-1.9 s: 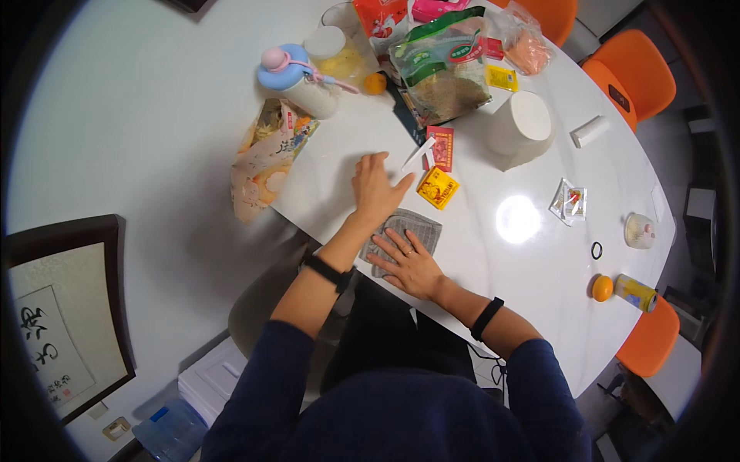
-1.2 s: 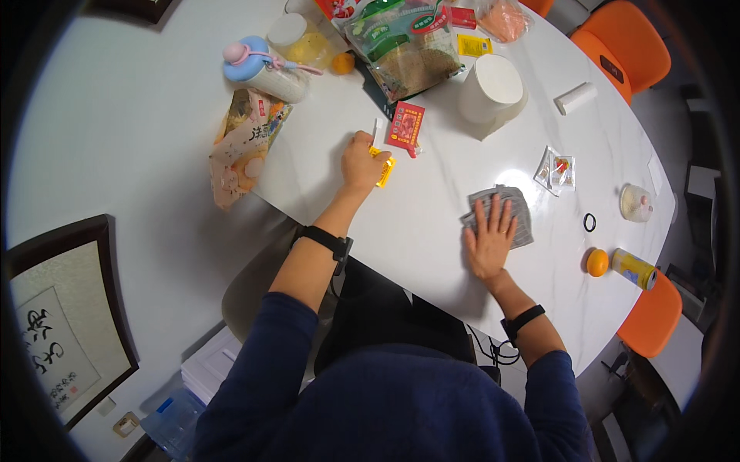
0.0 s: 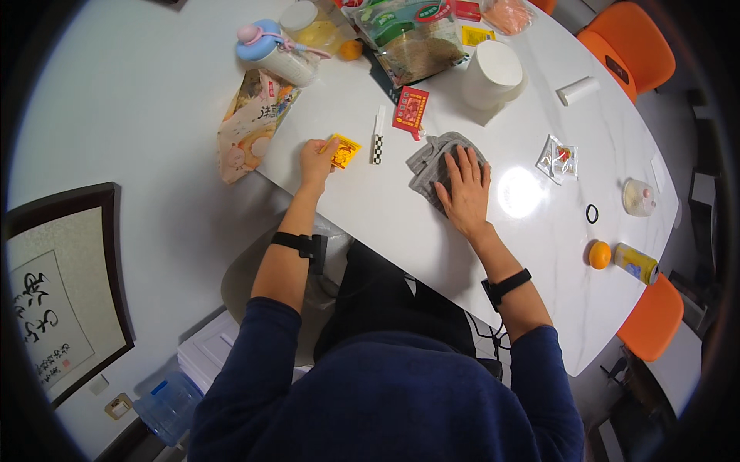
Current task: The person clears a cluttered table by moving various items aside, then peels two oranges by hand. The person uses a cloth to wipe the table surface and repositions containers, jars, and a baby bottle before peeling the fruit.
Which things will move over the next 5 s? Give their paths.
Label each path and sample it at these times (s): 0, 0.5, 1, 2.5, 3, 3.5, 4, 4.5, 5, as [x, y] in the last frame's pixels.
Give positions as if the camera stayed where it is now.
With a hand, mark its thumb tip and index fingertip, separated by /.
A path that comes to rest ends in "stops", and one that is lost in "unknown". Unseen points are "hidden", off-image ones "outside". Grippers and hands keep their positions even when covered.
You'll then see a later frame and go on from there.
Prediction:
gray cloth: [445, 169] [435, 152] [435, 152] [435, 152] [435, 152] [435, 152] [435, 152] [435, 152] [438, 159]
yellow snack packet: [342, 150] [326, 131] [309, 131] stops
red patterned packet: [410, 109] [410, 109] [410, 109] [367, 139] stops
checkered hair clip: [377, 149] [380, 146] [440, 110] [427, 101] [435, 103] stops
white paper strip: [379, 120] [379, 120] [364, 121] [339, 101] [329, 108] [327, 109] [323, 112] [327, 109] [333, 97]
left hand: [338, 139]/[331, 146] [354, 143]/[341, 131] [378, 140]/[362, 134] [353, 118]/[344, 118] [347, 128]/[342, 130] [346, 130]/[342, 132] [342, 131]/[338, 131] [344, 124]/[338, 125] [345, 128]/[322, 107]
right hand: [444, 182]/[450, 158] [380, 161]/[395, 149] [436, 122]/[446, 125] [420, 117]/[426, 102] [353, 68]/[372, 61] [358, 70]/[367, 69] [354, 62]/[363, 63] [352, 103]/[361, 99] [424, 168]/[425, 144]

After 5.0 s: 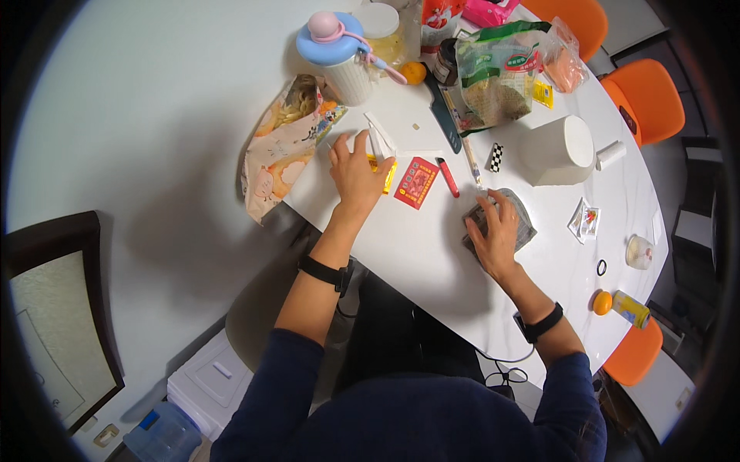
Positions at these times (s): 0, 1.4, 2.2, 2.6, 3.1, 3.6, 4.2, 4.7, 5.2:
yellow snack packet: [385, 173] [380, 157] [389, 160] stops
red patterned packet: [416, 182] [420, 162] [422, 181] stops
green and clear food bag: [497, 77] [513, 82] [332, 143] [304, 147] [333, 141] stops
dark teal knife: [443, 114] [443, 114] [443, 114] [443, 114] [443, 114] [445, 100] [447, 104] [434, 209] [386, 178]
wrapped chopsticks: [466, 148] [466, 148] [466, 148] [466, 148] [466, 148] [455, 105] [460, 125] [508, 195] [534, 204]
left hand: [390, 163]/[366, 133] [421, 162]/[404, 131] [320, 210]/[294, 193] [318, 198]/[291, 193] [335, 205]/[315, 199] [437, 151]/[423, 139] [433, 143]/[429, 112] [400, 213]/[400, 199] [368, 207]/[362, 196]
right hand: [473, 221]/[480, 198] [543, 58]/[550, 54] [270, 185]/[260, 160] [384, 191]/[377, 156] [427, 214]/[429, 185] [443, 135]/[461, 123] [454, 143]/[459, 131] [497, 210]/[500, 211] [534, 222]/[543, 203]

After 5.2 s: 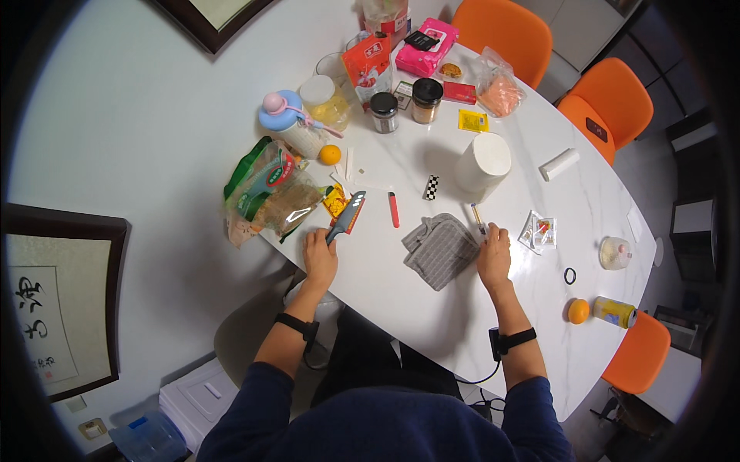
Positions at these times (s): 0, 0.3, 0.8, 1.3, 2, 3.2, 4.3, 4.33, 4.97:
wrapped chopsticks: [480, 224] [486, 247] stops
red snack pouch: [369, 68] [369, 68] [368, 65] [372, 51] [282, 214] [273, 239] [320, 212] stops
small dark jar with black lid: [384, 112] [384, 112] [384, 112] [384, 112] [384, 112] [384, 112] [384, 112] [384, 112] [410, 124]
left hand: [333, 242]/[327, 233] [346, 225]/[332, 209] [354, 68]/[336, 61] [345, 32]/[341, 34] [253, 199]/[257, 206] [296, 257]/[270, 244] [407, 150]/[360, 122] [406, 142]/[359, 114] [417, 134]/[403, 111]
right hand: [485, 242]/[491, 223] [447, 247]/[450, 226] [435, 250]/[443, 226] [437, 249]/[445, 225] [441, 244]/[446, 222] [440, 245]/[446, 222] [437, 247]/[444, 224] stops

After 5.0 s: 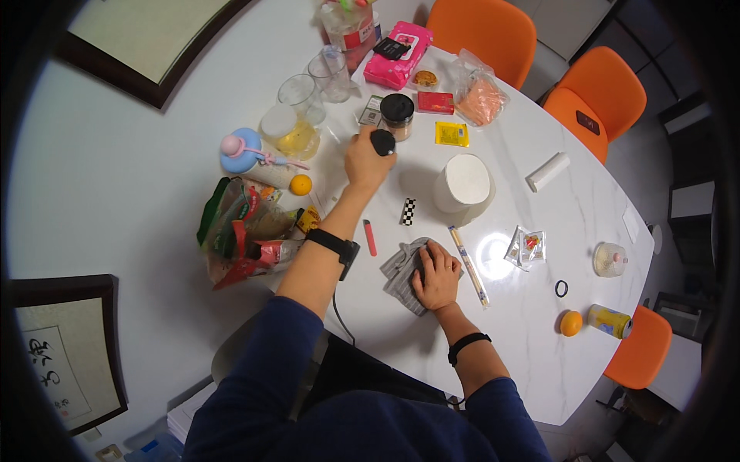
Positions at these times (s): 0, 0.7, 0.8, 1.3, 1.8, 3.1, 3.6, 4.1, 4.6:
gray cloth: [414, 275] [415, 275] [414, 275] [415, 274] [415, 273] [405, 289] [415, 302] [417, 246] [415, 274]
small dark jar with black lid: [382, 144] [428, 153] stops
bottle with blue and pink lid: [254, 158] [254, 158] [254, 158] [263, 160] [263, 157] [539, 245] [538, 230] [544, 235] [526, 229]
left hand: [391, 153]/[375, 130] [332, 132]/[290, 100] [274, 133]/[231, 108] [267, 137]/[231, 122] [256, 162]/[243, 119] [521, 264]/[552, 220] [529, 245]/[547, 210] [534, 244]/[555, 201] [318, 186]/[297, 172]

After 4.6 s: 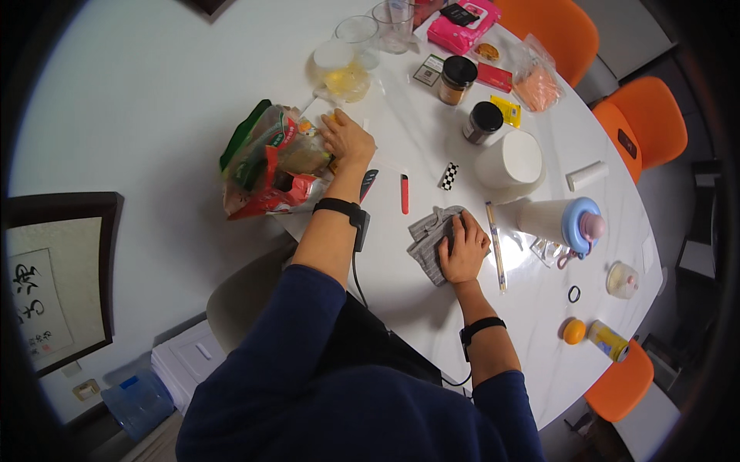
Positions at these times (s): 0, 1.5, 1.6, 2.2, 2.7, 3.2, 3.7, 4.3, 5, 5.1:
gray cloth: [441, 243] [439, 242] [439, 242] [439, 242] [440, 242] [452, 241] [352, 101] [368, 100] [353, 94] [351, 92]
orange: [331, 119] [394, 234] stops
honey jar with white lid: [341, 72] [337, 70] [337, 69] [337, 70] [387, 139] [346, 251] [349, 266] [340, 261] stops
left hand: [356, 132]/[337, 114] [358, 62]/[307, 61] [359, 62]/[306, 60] [365, 72]/[317, 69] [410, 168]/[364, 118] [358, 276]/[339, 224] [357, 283]/[341, 236] [351, 281]/[331, 232] stops

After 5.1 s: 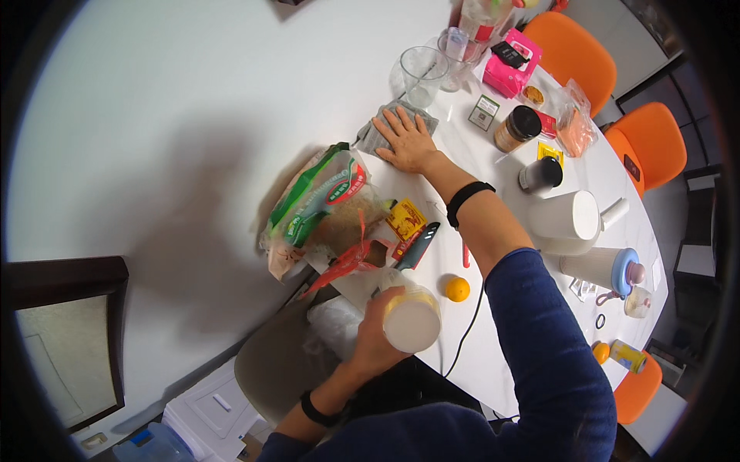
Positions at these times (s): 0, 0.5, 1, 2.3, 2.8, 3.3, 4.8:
gray cloth: [395, 129] [448, 145] [505, 233] hidden [492, 310] [489, 312] [444, 125]
honey jar with white lid: [412, 320] [422, 311] [434, 168] [397, 108] [389, 110] stops
clear drinking glass: [423, 74] [423, 74] [423, 74] [423, 74] [423, 74] [412, 72] [435, 273]
left hand: [422, 339]/[400, 289] [441, 332]/[406, 280] [468, 176]/[397, 150] [419, 111]/[366, 100] [402, 105]/[343, 104] [419, 84]/[411, 79] [431, 312]/[435, 303]
right hand: [380, 151]/[376, 120] [439, 164]/[439, 138] [515, 252]/[515, 233] unknown

